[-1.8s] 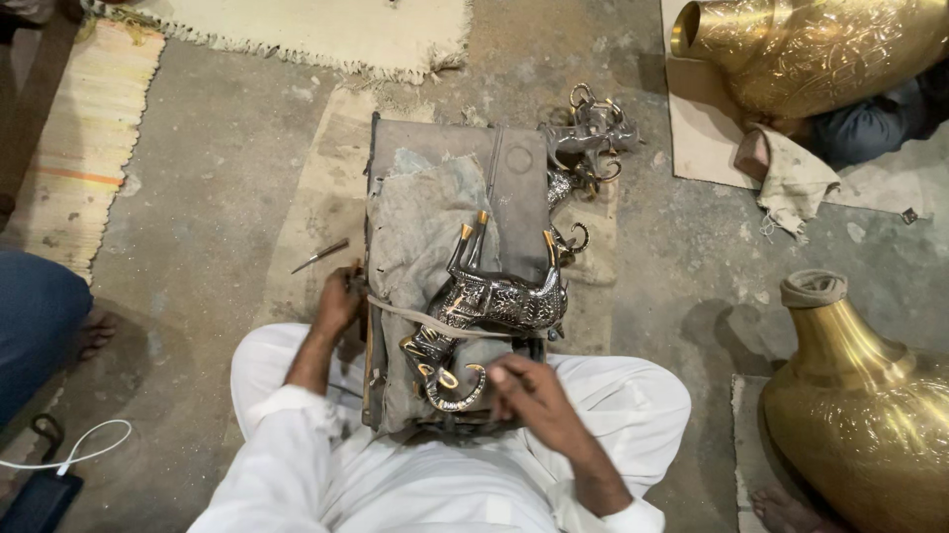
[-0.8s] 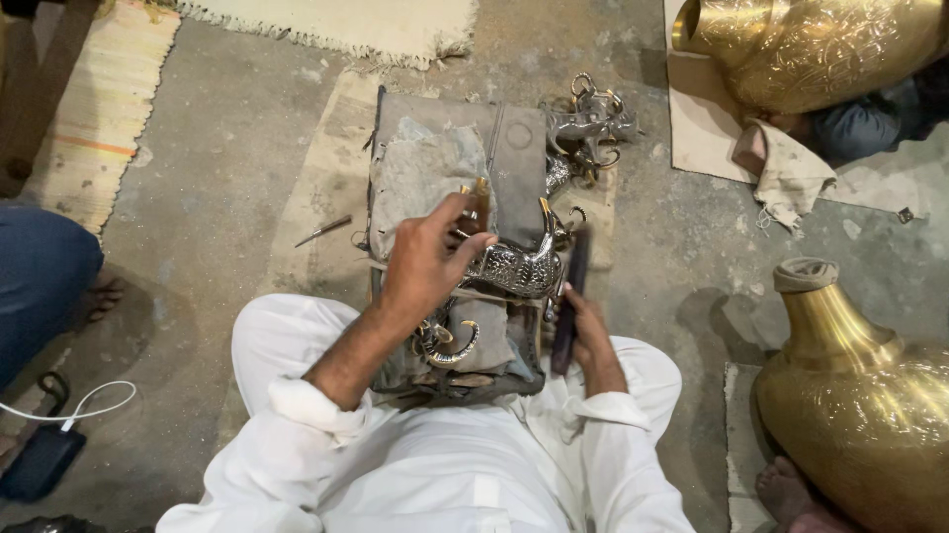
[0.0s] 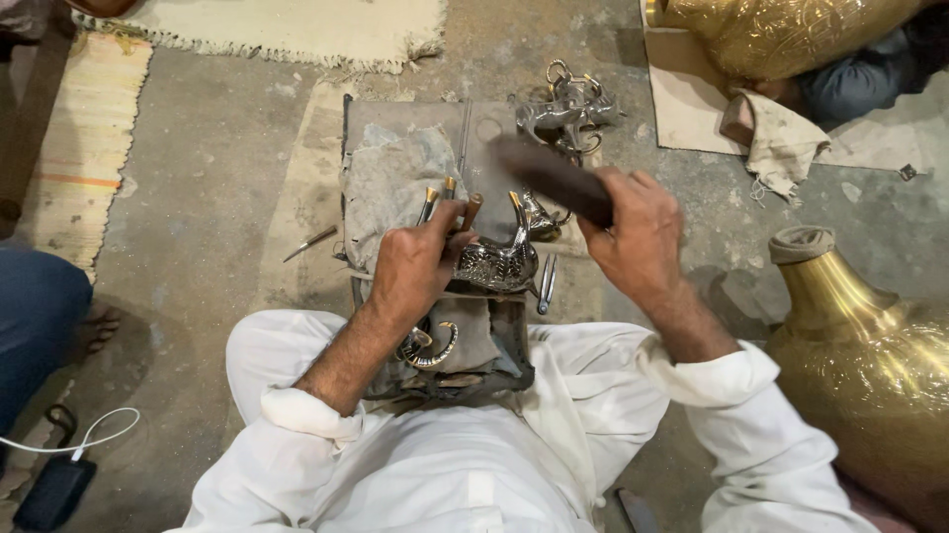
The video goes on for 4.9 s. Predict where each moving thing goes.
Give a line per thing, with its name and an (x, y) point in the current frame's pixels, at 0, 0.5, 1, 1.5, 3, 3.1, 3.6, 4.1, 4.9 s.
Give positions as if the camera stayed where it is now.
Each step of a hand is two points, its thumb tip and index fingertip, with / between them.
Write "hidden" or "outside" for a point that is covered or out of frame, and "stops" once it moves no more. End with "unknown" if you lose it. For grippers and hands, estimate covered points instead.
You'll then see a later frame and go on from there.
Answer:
dark wooden mallet stick: (578, 190) (587, 167) (612, 192) (595, 186) (598, 183) (589, 185) (588, 187) (618, 181) (597, 195)
small brown chisel: (470, 215) (471, 213) (461, 223) (468, 221) (463, 235) (464, 234) (469, 232) (469, 234) (464, 243)
left hand: (473, 236)/(463, 209) (473, 232)/(461, 202) (466, 240)/(459, 209) (469, 244)/(461, 218) (469, 251)/(459, 225) (471, 251)/(461, 224) (470, 247)/(459, 227) (473, 250)/(466, 223) (467, 259)/(458, 237)
right hand: (583, 205)/(588, 182) (603, 194)/(599, 166) (616, 202)/(606, 172) (605, 198)/(594, 168) (594, 204)/(600, 174) (601, 201)/(606, 168) (608, 197)/(596, 168) (614, 200)/(610, 177) (603, 203)/(604, 178)

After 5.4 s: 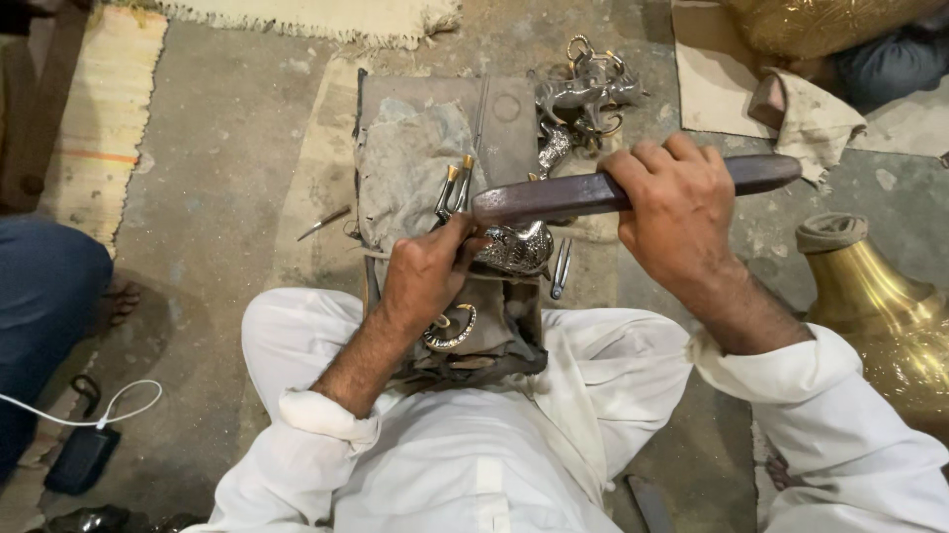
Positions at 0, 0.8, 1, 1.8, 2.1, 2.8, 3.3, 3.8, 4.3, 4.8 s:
dark wooden mallet stick: (635, 190) (618, 216) (616, 211) (637, 205) (643, 212) (626, 211) (624, 208) (705, 187) (616, 245) (585, 306)
small brown chisel: (474, 232) (475, 231) (485, 234) (482, 238) (477, 240) (475, 242) (482, 239) (481, 240) (393, 201) (446, 201)
left hand: (479, 241)/(471, 225) (479, 243)/(470, 220) (483, 246)/(476, 226) (482, 247)/(477, 228) (481, 249)/(474, 231) (479, 252)/(473, 230) (473, 255)/(476, 231) (478, 251)/(475, 228) (420, 222)/(404, 200) (457, 228)/(451, 198)
right hand: (630, 191)/(612, 166) (621, 231)/(617, 199) (620, 219)/(618, 191) (626, 203)/(621, 180) (637, 207)/(630, 189) (628, 215)/(633, 191) (630, 210)/(627, 183) (642, 201)/(666, 180) (596, 263)/(619, 239) (567, 307)/(558, 297)

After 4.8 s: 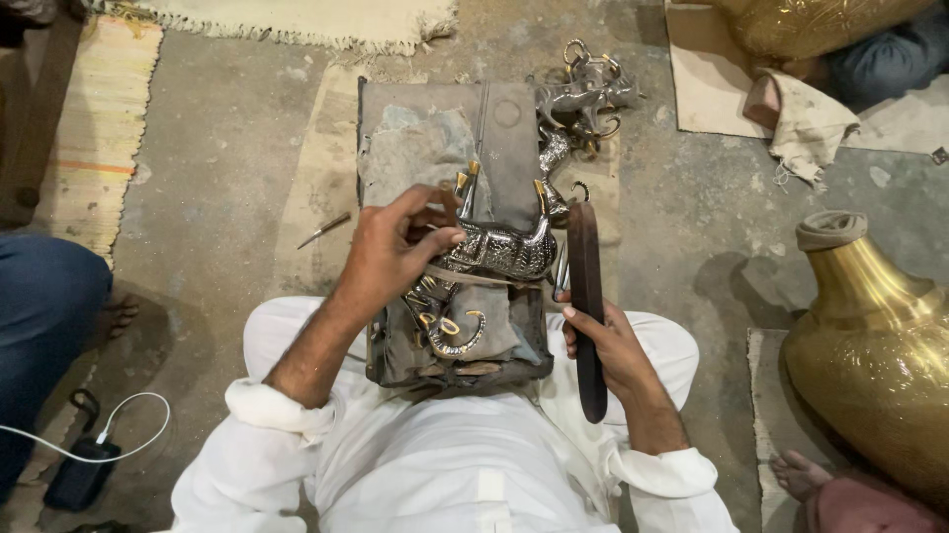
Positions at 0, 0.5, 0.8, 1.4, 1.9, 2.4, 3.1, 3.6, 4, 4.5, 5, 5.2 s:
dark wooden mallet stick: (587, 308) (623, 236) (622, 222) (628, 228) (620, 223) (654, 219) (672, 228) (637, 240) (614, 258) (591, 257) (581, 157) (608, 144)
small brown chisel: (448, 206) (485, 228) (489, 225) (489, 230) (494, 229) (500, 232) (503, 236) (502, 238) (461, 202) (470, 201) (455, 208) (452, 209)
left hand: (459, 233)/(453, 202) (483, 250)/(485, 221) (485, 245)/(486, 216) (484, 248)/(490, 217) (479, 249)/(507, 218) (475, 246)/(507, 222) (483, 248)/(510, 228) (480, 248)/(506, 231) (474, 220)/(468, 195) (482, 220)/(467, 194) (473, 218)/(457, 201) (471, 219)/(457, 201)
right hand: (569, 310)/(560, 299) (614, 258)/(633, 222) (637, 239)/(630, 193) (635, 237)/(634, 201) (639, 240)/(644, 207) (635, 240)/(648, 213) (641, 241)/(666, 220) (648, 253)/(651, 221) (625, 284)/(628, 251) (580, 289)/(597, 264) (589, 171)/(596, 140) (599, 153)/(579, 121)

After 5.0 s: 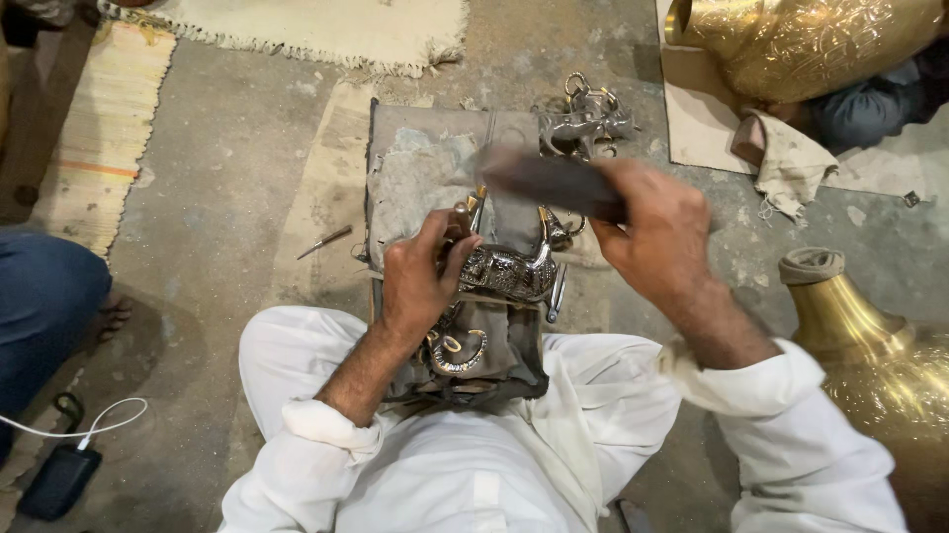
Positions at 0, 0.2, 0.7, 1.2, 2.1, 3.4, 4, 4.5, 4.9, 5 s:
engraved metal ram figurine: (494, 271) (494, 271) (494, 271) (494, 271) (443, 270) stops
dark wooden mallet stick: (586, 190) (611, 179) (631, 239) (537, 430) (537, 430) hidden hidden hidden hidden hidden
small brown chisel: (457, 227) (453, 228) (346, 227) hidden hidden hidden hidden hidden hidden hidden
grey rope strap: (472, 298) (472, 298) (472, 298) (472, 298) (421, 312) (422, 264) (427, 271) stops
left hand: (473, 238)/(459, 220) (472, 238)/(458, 220) (366, 235)/(360, 225) (410, 255)/(406, 240) (377, 300)/(375, 302) (393, 224)/(384, 230) (368, 276)/(370, 267) (425, 245)/(428, 244) (415, 250)/(419, 247) (420, 259)/(425, 256)
right hand: (588, 199)/(596, 171) (599, 183)/(580, 152) (607, 276)/(617, 251) (522, 371)/(514, 369) (532, 319)/(528, 309) (549, 305)/(543, 308) (544, 324)/(543, 315) stops

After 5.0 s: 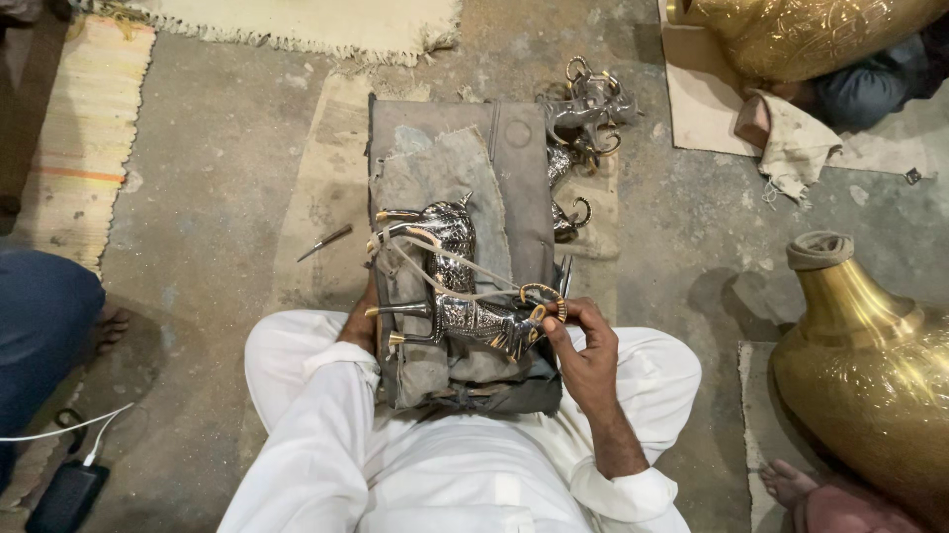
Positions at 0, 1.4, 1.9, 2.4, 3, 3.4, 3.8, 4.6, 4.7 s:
dark wooden mallet stick: hidden (610, 311) (604, 300) (621, 294) (633, 294) (633, 288) (628, 292) stops
small brown chisel: hidden (417, 256) (475, 286) (488, 291) stops
left hand: (421, 254)/(425, 250) (441, 285)/(436, 258) (481, 303)/(483, 278) (465, 305)/(481, 284) (471, 298)/(481, 276) (465, 297)/(480, 275) (453, 301)/(481, 276) stops
right hand: (548, 321)/(550, 309) (602, 320)/(589, 300) (590, 313)/(607, 282) (636, 283)/(629, 258) (640, 290)/(630, 266) (637, 290)/(640, 256) (644, 296)/(635, 263) stops

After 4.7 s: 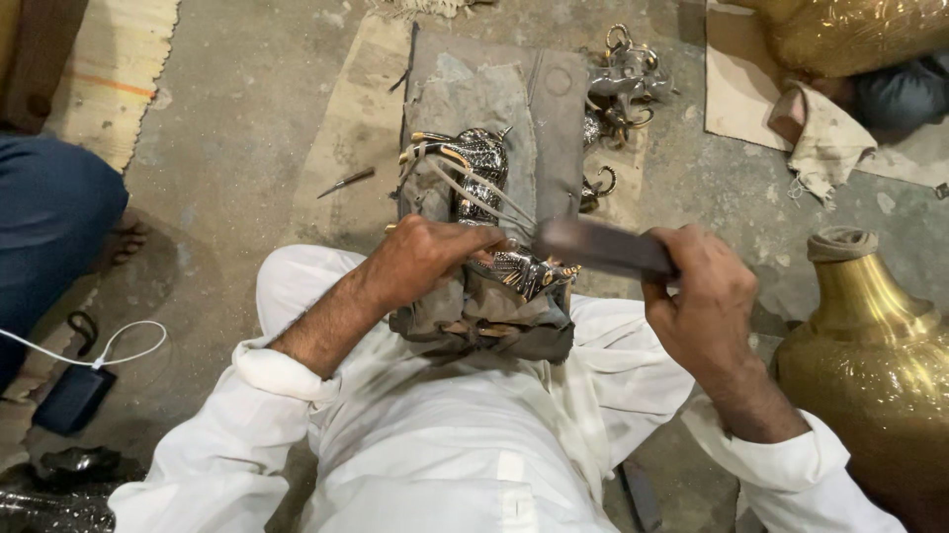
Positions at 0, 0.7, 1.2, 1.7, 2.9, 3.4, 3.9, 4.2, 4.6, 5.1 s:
dark wooden mallet stick: (641, 256) (649, 252) (641, 248) (647, 247) (626, 246) (620, 242) (615, 249) (626, 243) (633, 241) (617, 247)
small brown chisel: (500, 246) (498, 247) (499, 242) (501, 241) (501, 229) (506, 229) (487, 215) (493, 222) (502, 234) (454, 204)
left hand: (471, 255)/(499, 234) (473, 259)/(499, 235) (467, 257)/(501, 230) (471, 256)/(505, 229) (479, 248)/(492, 224) (485, 254)/(504, 222) (486, 238)/(498, 210) (483, 253)/(495, 220) (489, 257)/(496, 227) (466, 230)/(452, 201)
right hand: (652, 268)/(652, 237) (649, 263)/(661, 225) (648, 263)/(653, 228) (655, 260)/(654, 227) (632, 258)/(633, 227) (636, 257)/(637, 230) (630, 273)/(633, 243) (604, 278)/(614, 255) (630, 255)/(642, 226) (614, 279)/(630, 249)

